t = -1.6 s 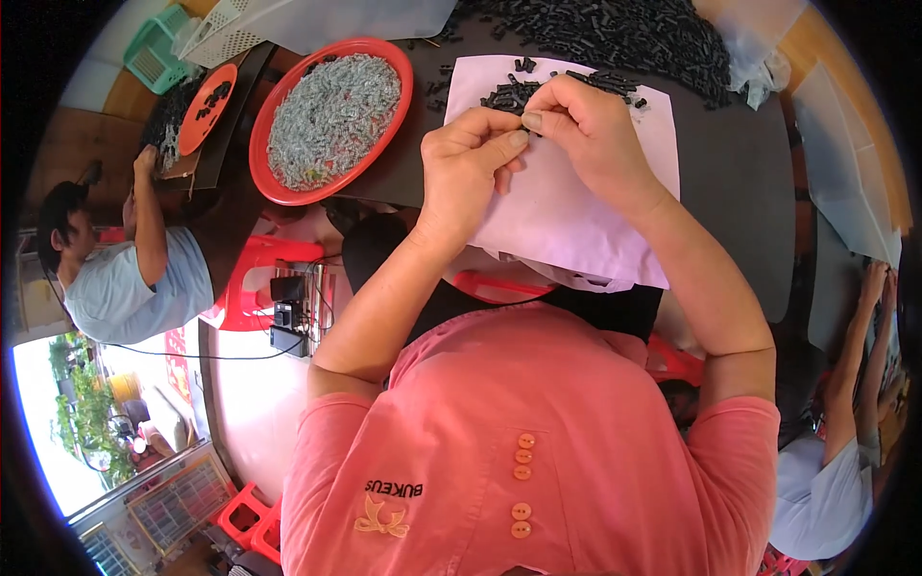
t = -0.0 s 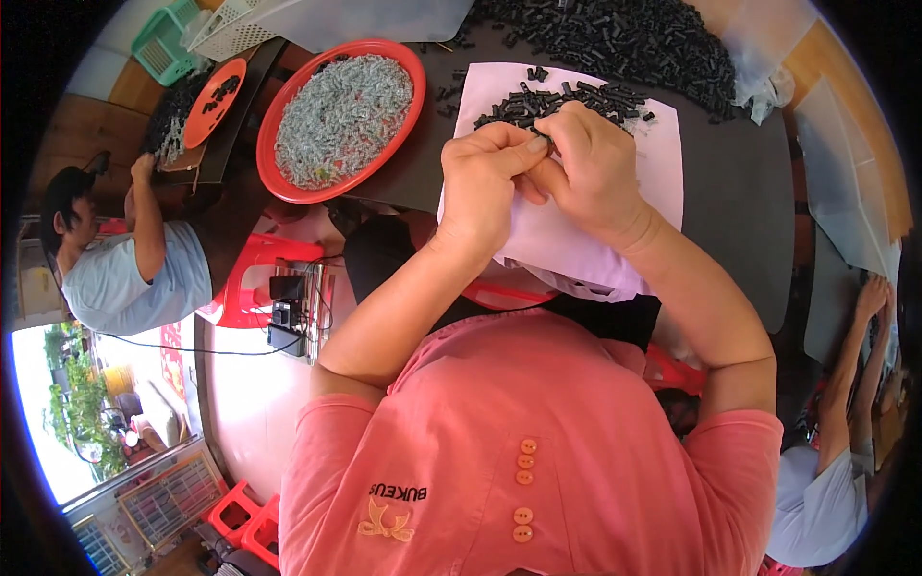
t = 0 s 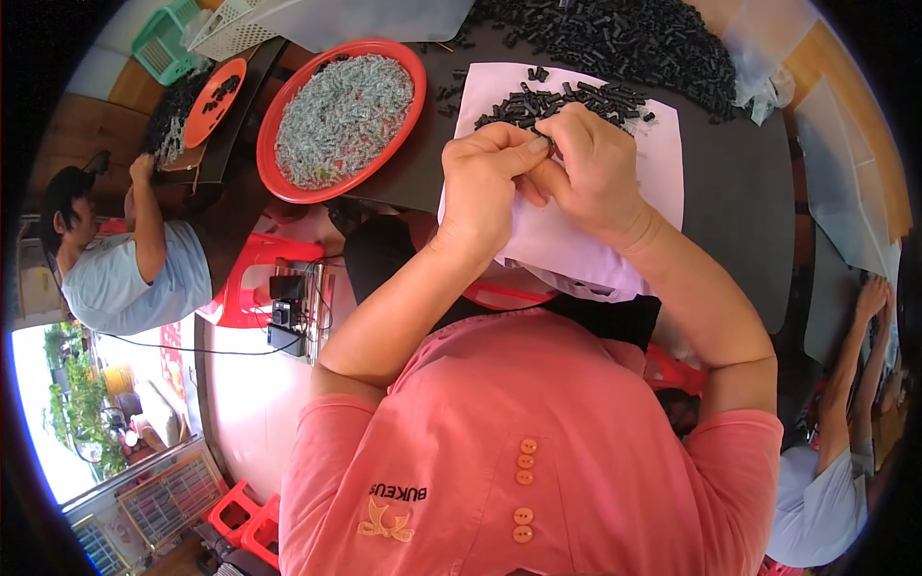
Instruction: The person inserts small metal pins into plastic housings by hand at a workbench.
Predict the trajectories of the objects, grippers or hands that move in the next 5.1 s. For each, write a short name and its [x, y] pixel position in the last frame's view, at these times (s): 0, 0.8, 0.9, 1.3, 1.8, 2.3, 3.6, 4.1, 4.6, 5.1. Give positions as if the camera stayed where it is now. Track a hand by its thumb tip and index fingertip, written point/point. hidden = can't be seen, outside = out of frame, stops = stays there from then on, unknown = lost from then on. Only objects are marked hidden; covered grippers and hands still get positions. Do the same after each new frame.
small black plastic housing: [549, 143] [548, 117] [543, 124] [531, 131] [545, 140] [533, 133] [551, 139] [551, 152] hidden hidden
left hand: [539, 142]/[545, 152] [539, 118]/[552, 126] [537, 125]/[548, 131] [523, 130]/[536, 132] [536, 139]/[541, 136] [521, 129]/[531, 135] [540, 137]/[543, 141] [543, 148]/[545, 155] outside [512, 133]/[518, 110]
right hand: [537, 151]/[543, 128] [548, 136]/[551, 105] [545, 138]/[547, 108] [552, 142]/[540, 120] [552, 128]/[551, 123] [531, 153]/[538, 127] [540, 150]/[551, 126] [534, 163]/[549, 146] [625, 61]/[635, 55] [570, 133]/[561, 125]

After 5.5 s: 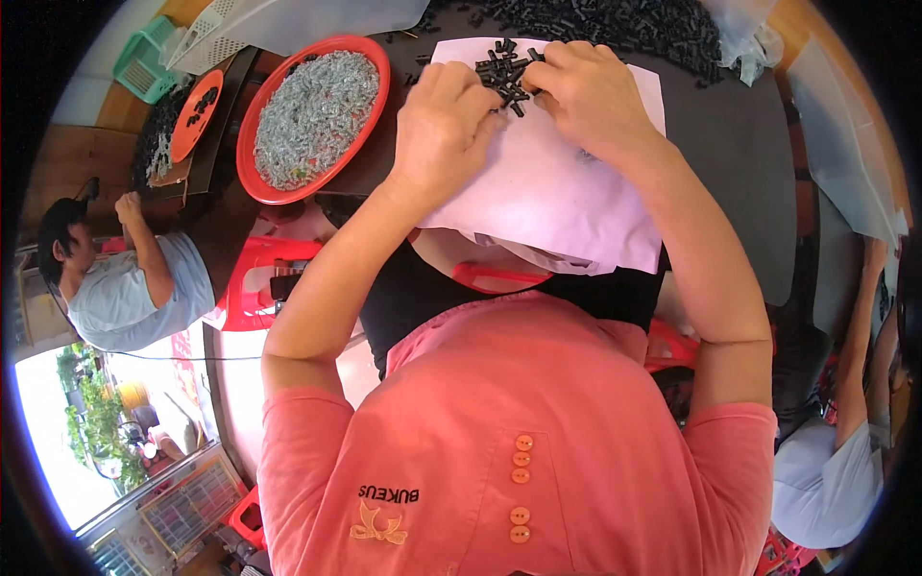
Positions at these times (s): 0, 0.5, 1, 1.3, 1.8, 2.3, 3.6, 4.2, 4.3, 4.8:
small black plastic housing: hidden hidden hidden [494, 105] [503, 89] hidden [505, 93] [498, 91] [500, 93] [504, 113]
left hand: [493, 118]/[495, 103] [484, 118]/[484, 107] [490, 146]/[489, 138] [486, 120]/[484, 118] [497, 98]/[500, 96] [603, 555]/[694, 517] [498, 94]/[490, 77] [509, 101]/[492, 52] [508, 98]/[498, 46] [510, 125]/[500, 64]
right hand: [543, 93]/[535, 87] [529, 88]/[526, 87] [533, 84]/[526, 84] [520, 103]/[503, 92] [524, 82]/[523, 75] [539, 65]/[540, 59] [523, 86]/[523, 84] [519, 79]/[518, 79] [512, 89]/[514, 86] [518, 108]/[512, 99]

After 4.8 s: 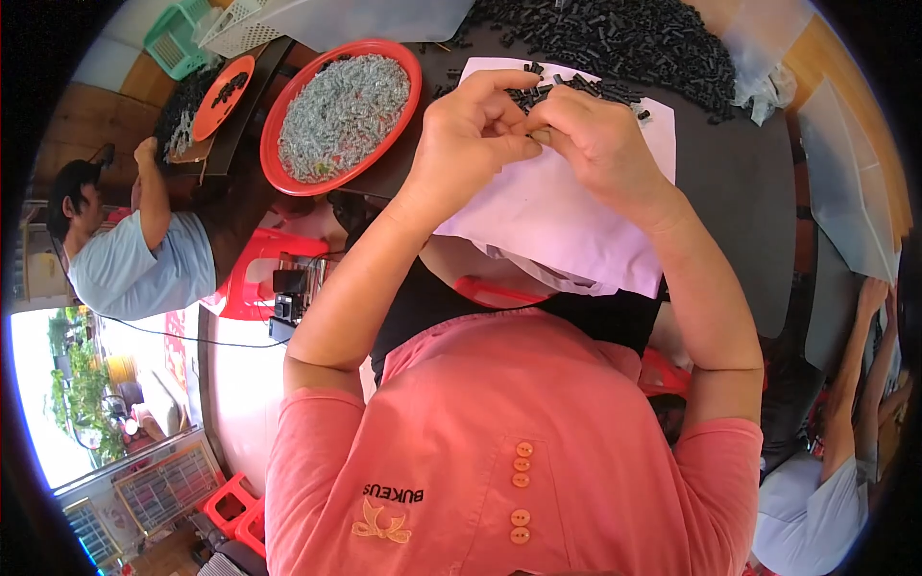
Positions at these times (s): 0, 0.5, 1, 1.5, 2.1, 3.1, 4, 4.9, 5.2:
small black plastic housing: [530, 135] [516, 135] [507, 134] [508, 144] [508, 142] [511, 144] [516, 158] [507, 144] [524, 138]
left hand: [535, 147]/[532, 88] [509, 125]/[497, 94] [505, 142]/[508, 144] [511, 152]/[506, 151] [507, 148]/[511, 147] [510, 150]/[512, 150] [517, 169]/[513, 164] [500, 149]/[505, 150] [511, 134]/[521, 148]
right hand: [543, 131]/[539, 122] [533, 146]/[519, 125] [550, 129]/[538, 108] [578, 119]/[567, 106] [576, 112]/[564, 111] [530, 141]/[524, 132] [533, 153]/[517, 146] [519, 158]/[512, 132] [522, 156]/[524, 119]

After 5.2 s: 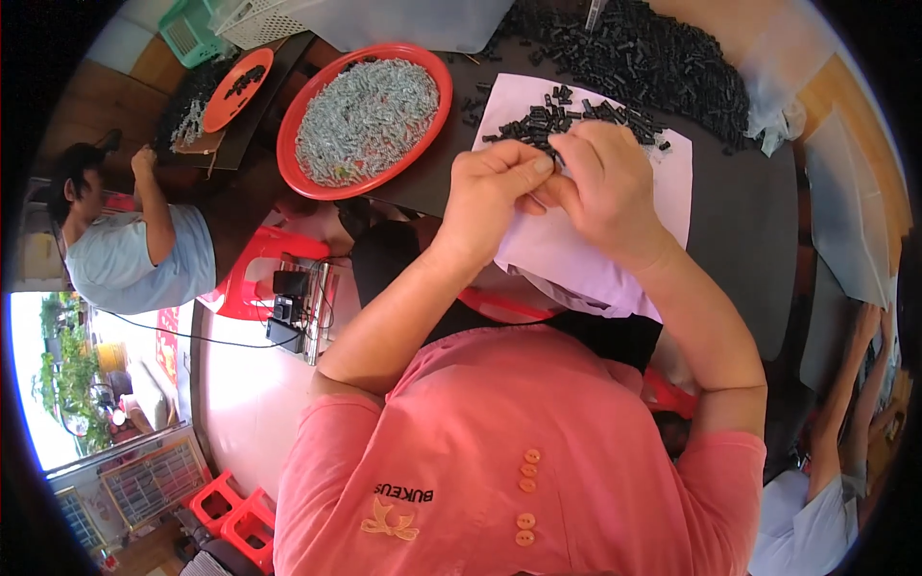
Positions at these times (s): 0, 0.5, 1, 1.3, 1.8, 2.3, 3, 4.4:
left hand: [543, 157]/[550, 170] [557, 160]/[556, 176] [542, 42]/[532, 39] [560, 129]/[556, 113] [590, 167]/[594, 155] [581, 165]/[578, 156] [582, 116]/[579, 128] [564, 117]/[558, 107]
right hand: [550, 178]/[558, 144] [549, 187]/[563, 158] [671, 83]/[683, 76] [641, 92]/[650, 89] [638, 96]/[645, 91] [624, 97]/[626, 86] [592, 126]/[588, 116] [611, 106]/[610, 106]

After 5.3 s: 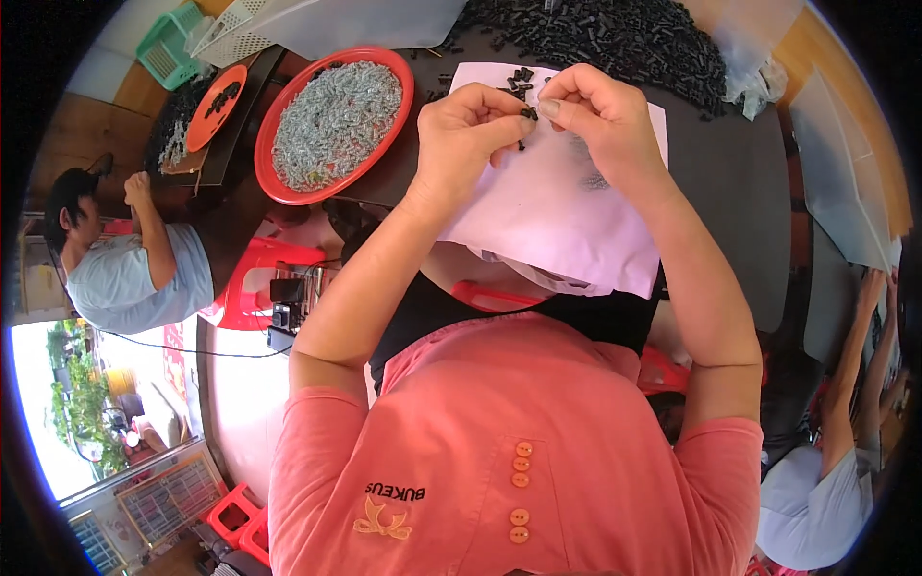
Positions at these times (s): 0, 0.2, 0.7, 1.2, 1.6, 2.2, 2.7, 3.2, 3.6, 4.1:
small black plastic housing: [529, 114] [526, 126] [509, 138] [494, 139] stops
left hand: [525, 124]/[521, 116] [523, 138]/[521, 121] [504, 144]/[505, 136] [491, 148]/[495, 130] [494, 147]/[494, 130] [495, 147]/[494, 129] [496, 150]/[495, 132] [497, 150]/[495, 132] [494, 142]/[492, 125] [490, 143]/[489, 128]
right hand: [548, 106]/[548, 104] [539, 118]/[540, 112] [529, 144]/[514, 133] [560, 94]/[549, 84] [544, 82]/[533, 78] [556, 106]/[549, 103] [548, 99]/[537, 97] [543, 102]/[534, 99] [502, 115]/[493, 108] [498, 120]/[489, 117]

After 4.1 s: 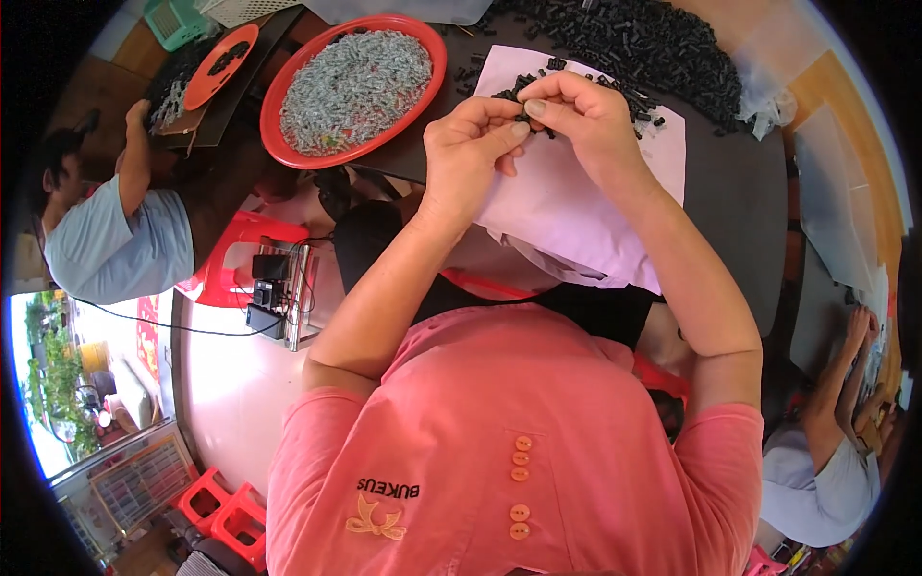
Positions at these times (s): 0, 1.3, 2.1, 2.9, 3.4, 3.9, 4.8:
small black plastic housing: [521, 120] [524, 129] [525, 129] [538, 128] [561, 118] [546, 109] hidden
left hand: [522, 127]/[521, 113] [525, 135]/[525, 131] [525, 133]/[527, 132] [529, 124]/[538, 134] [550, 110]/[562, 126] [538, 109]/[543, 115] outside
right hand: [534, 105]/[522, 102] [533, 119]/[541, 120] [531, 126]/[535, 123] [530, 140]/[535, 113] [544, 129]/[561, 114] [544, 120]/[552, 97] [580, 73]/[600, 40]

